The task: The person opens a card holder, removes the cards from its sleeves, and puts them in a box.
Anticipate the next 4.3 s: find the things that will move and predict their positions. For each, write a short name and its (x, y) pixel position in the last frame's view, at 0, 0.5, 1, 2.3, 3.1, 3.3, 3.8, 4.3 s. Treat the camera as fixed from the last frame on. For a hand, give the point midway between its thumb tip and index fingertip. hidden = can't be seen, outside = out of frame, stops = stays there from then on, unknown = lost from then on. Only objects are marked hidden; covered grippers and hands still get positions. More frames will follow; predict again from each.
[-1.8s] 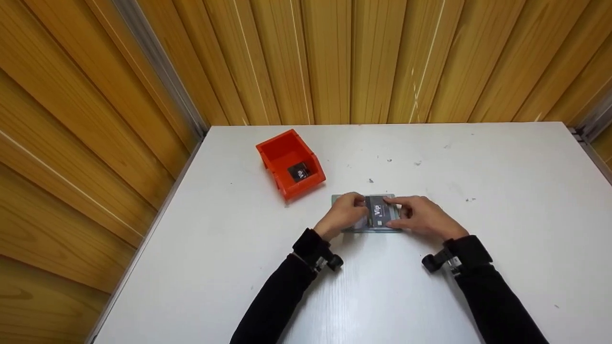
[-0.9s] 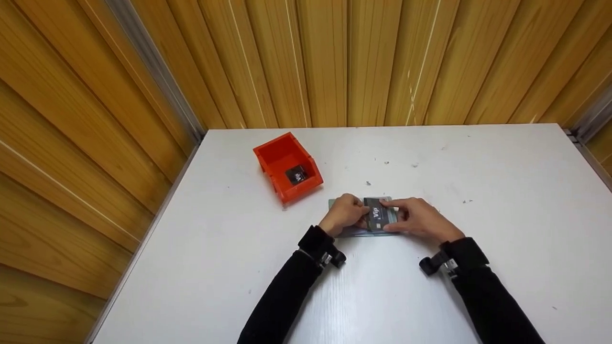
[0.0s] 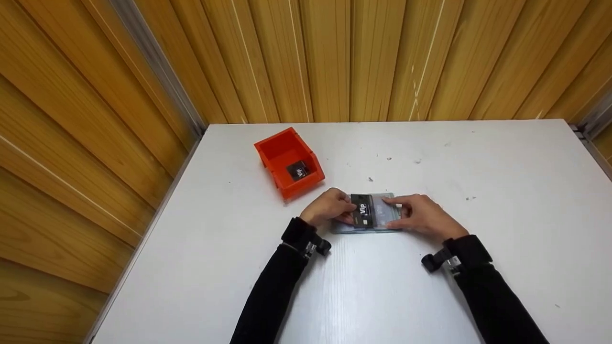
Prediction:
black VIP card: (362, 211) (358, 210) (354, 200) (286, 159) (301, 169) stops
left hand: (360, 213) (354, 210) (352, 201) (285, 161) (295, 168) (296, 171) (297, 175) (300, 177)

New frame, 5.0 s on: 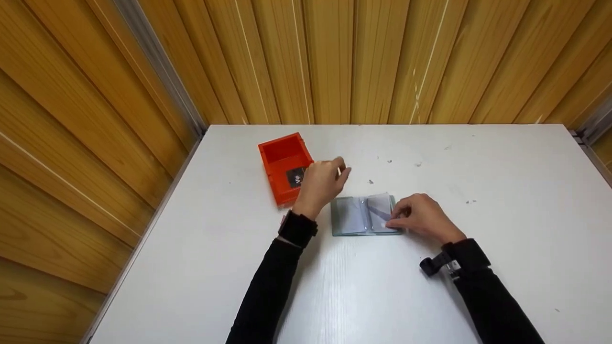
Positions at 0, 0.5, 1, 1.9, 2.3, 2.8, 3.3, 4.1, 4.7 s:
black VIP card: hidden (381, 213) (381, 213) (381, 213) (381, 213) (381, 213) (382, 214) (381, 213) (368, 212)
left hand: (352, 175) (380, 195) (369, 217) (372, 205) (376, 206) (374, 206) (377, 212) (378, 210) (366, 210)
right hand: (394, 227) (382, 222) (387, 216) (393, 218) stops

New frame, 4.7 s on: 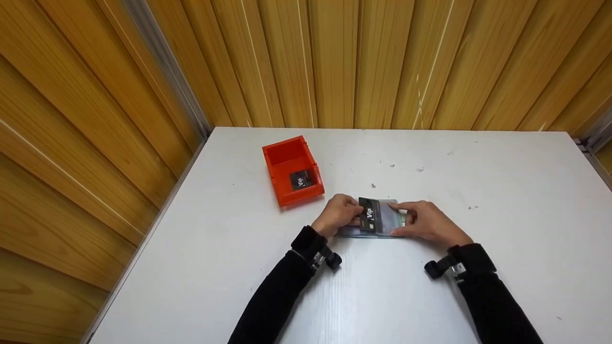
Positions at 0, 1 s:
black VIP card: (370, 215) (292, 160)
left hand: (368, 214) (289, 159)

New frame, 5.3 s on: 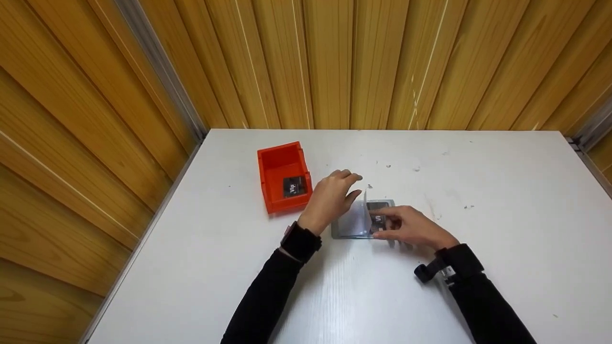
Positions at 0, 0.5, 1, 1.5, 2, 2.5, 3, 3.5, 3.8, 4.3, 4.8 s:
left hand: (366, 189) (369, 218) (363, 220) (375, 217) (376, 210) (376, 211) (378, 214) (380, 213) (379, 214) stops
right hand: (376, 228) (376, 228) (389, 222) stops

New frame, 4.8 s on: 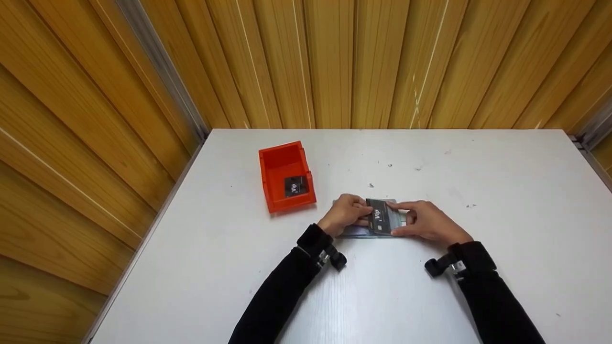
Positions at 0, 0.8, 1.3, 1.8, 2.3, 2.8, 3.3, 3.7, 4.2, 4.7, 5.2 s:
black VIP card: (379, 216) (357, 214) (340, 180) (314, 163) (285, 160) (285, 170) (295, 180) (299, 184) stops
left hand: (376, 214) (356, 211) (337, 179) (311, 164) (282, 160) (284, 168) (291, 179) (293, 183) (294, 186) (301, 173) (368, 211)

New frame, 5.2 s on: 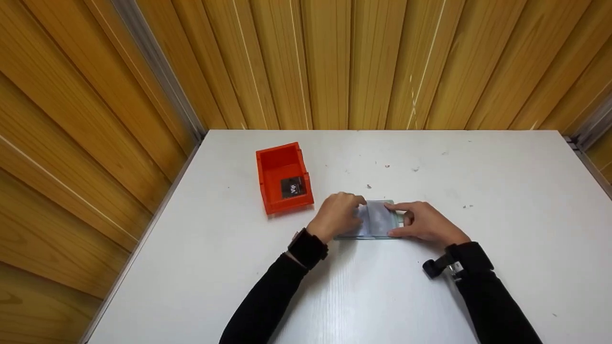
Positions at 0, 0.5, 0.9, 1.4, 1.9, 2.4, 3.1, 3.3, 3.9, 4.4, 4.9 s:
black VIP card: hidden hidden hidden (379, 218) (379, 218) (379, 218) (380, 218) (380, 218) (377, 219) (364, 216) (350, 198)
left hand: (366, 212) (366, 222) (370, 203) (375, 216) (375, 211) (377, 213) (377, 213) (378, 215) (376, 216) (363, 214) (347, 196)
right hand: (391, 224) (391, 228) (388, 227) (377, 226) (390, 222) stops

